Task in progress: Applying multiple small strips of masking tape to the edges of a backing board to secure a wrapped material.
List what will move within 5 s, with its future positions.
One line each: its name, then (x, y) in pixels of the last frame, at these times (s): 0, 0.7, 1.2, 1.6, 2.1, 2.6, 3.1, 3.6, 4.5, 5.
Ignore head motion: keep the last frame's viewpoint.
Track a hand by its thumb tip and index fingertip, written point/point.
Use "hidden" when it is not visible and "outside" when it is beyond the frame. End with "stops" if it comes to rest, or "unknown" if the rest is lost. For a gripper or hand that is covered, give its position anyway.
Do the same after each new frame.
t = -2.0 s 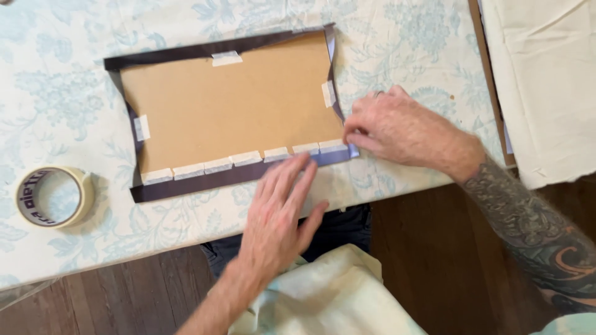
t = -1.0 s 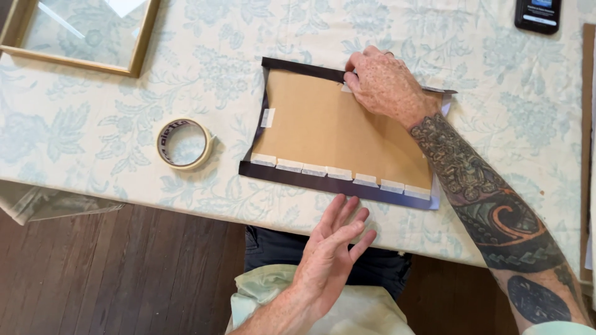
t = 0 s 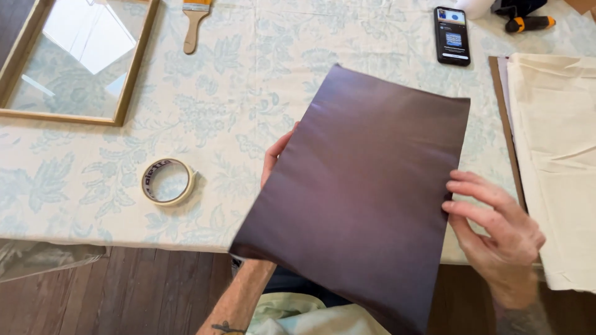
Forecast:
backing board wrapped in dark material: (359, 191) (342, 208) (413, 152) (346, 147) (331, 170) stops
roll of masking tape: (169, 181) (169, 181) (169, 181) (169, 181) (169, 181) (169, 181) (171, 184) (169, 199) (179, 200) (183, 205)
left hand: (299, 168)/(290, 158) (282, 133)/(268, 116) (320, 84)/(298, 44) (355, 90)/(350, 81) (353, 123)/(340, 117) (285, 153)/(288, 124) (191, 207)/(186, 177) (194, 213)/(192, 189) (214, 203)/(215, 196) (202, 203)/(207, 197)
right hand: (449, 206)/(445, 205) (438, 224)/(437, 222) (442, 194)/(463, 195) (376, 231)/(378, 207) (364, 250)/(346, 228) (374, 276)/(369, 262) (223, 200)/(219, 165) (198, 197)/(190, 181) (210, 203)/(210, 191) (209, 200)/(207, 192)

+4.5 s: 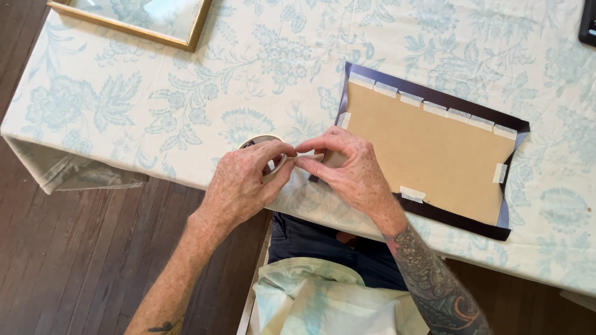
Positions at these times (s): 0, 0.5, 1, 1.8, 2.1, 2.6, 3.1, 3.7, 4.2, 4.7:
roll of masking tape: (263, 154) (263, 160) (209, 132) (237, 134) stops
small strip of masking tape: (308, 156) (308, 159) (325, 198) (460, 215) (451, 213) (439, 207) stops
left hand: (295, 163)/(297, 155) (282, 161)/(287, 155) (237, 138)/(236, 135) (451, 233)/(446, 203) (454, 210)/(456, 199) (433, 200)/(443, 188) (425, 197)/(437, 185) (423, 196)/(437, 184) (422, 202)/(438, 189) (419, 201)/(435, 192)
right hand: (293, 163)/(294, 149) (290, 158)/(290, 150) (292, 194)/(297, 180) (470, 218)/(472, 213) (459, 217)/(458, 205) (448, 208)/(451, 200) stops

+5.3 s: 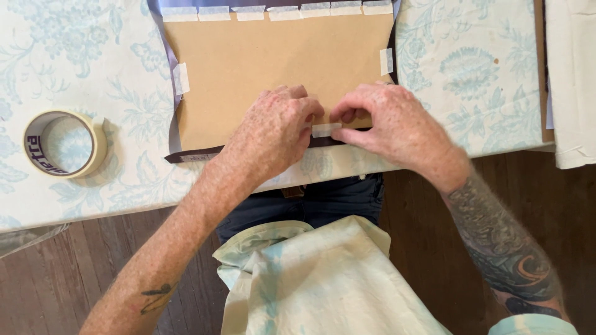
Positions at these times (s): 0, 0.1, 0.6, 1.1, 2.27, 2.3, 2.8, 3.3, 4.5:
left hand: (302, 126)/(317, 122) (303, 123)/(322, 120) (321, 124)/(317, 127) (320, 129)/(307, 126) (316, 126)/(304, 134) (315, 127)/(304, 135) (314, 126)/(311, 132) (314, 128)/(315, 136) (319, 142)/(312, 87)
right hand: (336, 138)/(336, 120) (336, 135)/(335, 127) (339, 134)/(335, 127) (330, 136)/(344, 126) (329, 134)/(353, 136) (329, 134)/(354, 136) (332, 134)/(355, 135) (333, 135)/(355, 136) (339, 136)/(362, 126)

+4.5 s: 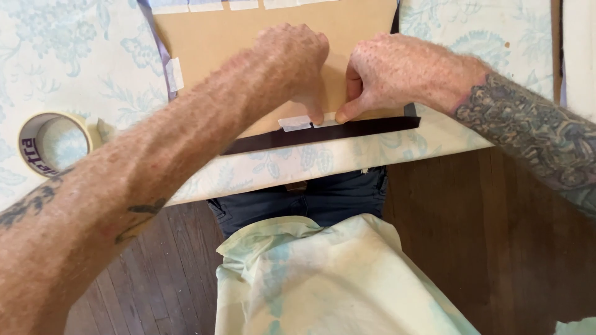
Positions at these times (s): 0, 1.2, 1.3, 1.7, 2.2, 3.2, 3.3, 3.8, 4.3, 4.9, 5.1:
roll of masking tape: (58, 144) (58, 144) (58, 144) (58, 144) (58, 144) (58, 144) (58, 144) (52, 141) (72, 161) (63, 158) (72, 155)
small strip of masking tape: hidden hidden hidden hidden hidden hidden hidden hidden hidden (112, 138) (125, 130)
left hand: (318, 128)/(309, 70) (336, 169)/(318, 113) (334, 167)/(318, 113) (334, 165)/(320, 113) (334, 167)/(319, 113) (309, 171)/(291, 147) (292, 179)/(275, 160) (108, 168)/(55, 137) (109, 178)/(89, 151) (109, 149)/(113, 131) (121, 139)/(126, 132)
right hand: (339, 122)/(363, 110) (351, 135)/(329, 102) (356, 133)/(339, 101) (373, 128)/(353, 104) (375, 129)/(354, 111) (291, 120)/(302, 119) (305, 117)/(324, 121) (257, 79)/(257, 79) (86, 158)/(57, 117) (108, 152)/(89, 124) (113, 142)/(101, 131)

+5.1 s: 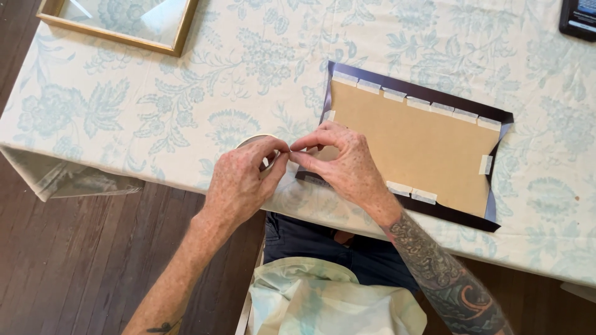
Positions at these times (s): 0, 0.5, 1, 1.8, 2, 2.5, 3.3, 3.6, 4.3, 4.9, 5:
roll of masking tape: (260, 153) (235, 139) (233, 124) (233, 130) stops
small strip of masking tape: (303, 152) (351, 164) (403, 177) (381, 187) (380, 185) (377, 186) (373, 182) (374, 185) (372, 185) (380, 188) (378, 189)
left hand: (288, 155)/(293, 152) (254, 138)/(255, 140) (265, 132)/(264, 111) (378, 184)/(379, 180) (375, 178)/(375, 180) (372, 178)/(370, 183) (367, 185)/(367, 181) (364, 183)/(365, 176) (371, 188)/(367, 172) (364, 185)/(367, 188) (366, 187)/(367, 186)
right hand: (290, 156)/(289, 146) (267, 158)/(275, 142) (409, 183)/(421, 140) (389, 186)/(391, 175) (387, 184)/(390, 173) (384, 186)/(386, 173) (375, 189)/(383, 176) (375, 189)/(382, 175) (382, 190)/(385, 171) (399, 191)/(382, 173) (387, 195)/(380, 181)

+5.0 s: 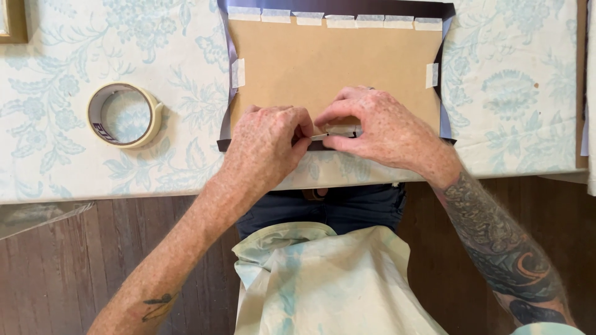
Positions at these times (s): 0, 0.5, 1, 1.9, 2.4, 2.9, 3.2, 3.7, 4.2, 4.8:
left hand: (305, 138)/(305, 136) (304, 137)/(308, 126) (303, 137)/(308, 129) (303, 136)/(304, 131) (300, 128)/(302, 122) (299, 141)/(281, 118) (303, 142)/(278, 110) (274, 142)/(305, 120) (315, 168)/(295, 122) (155, 148)/(149, 128)
right hand: (324, 142)/(315, 127) (316, 138)/(327, 133) (316, 140)/(327, 136) (314, 138)/(327, 134) (317, 140)/(323, 130) (322, 140)/(333, 120) (325, 137)/(336, 117) (343, 132)/(332, 115) (342, 148)/(339, 124) (177, 134)/(144, 84)

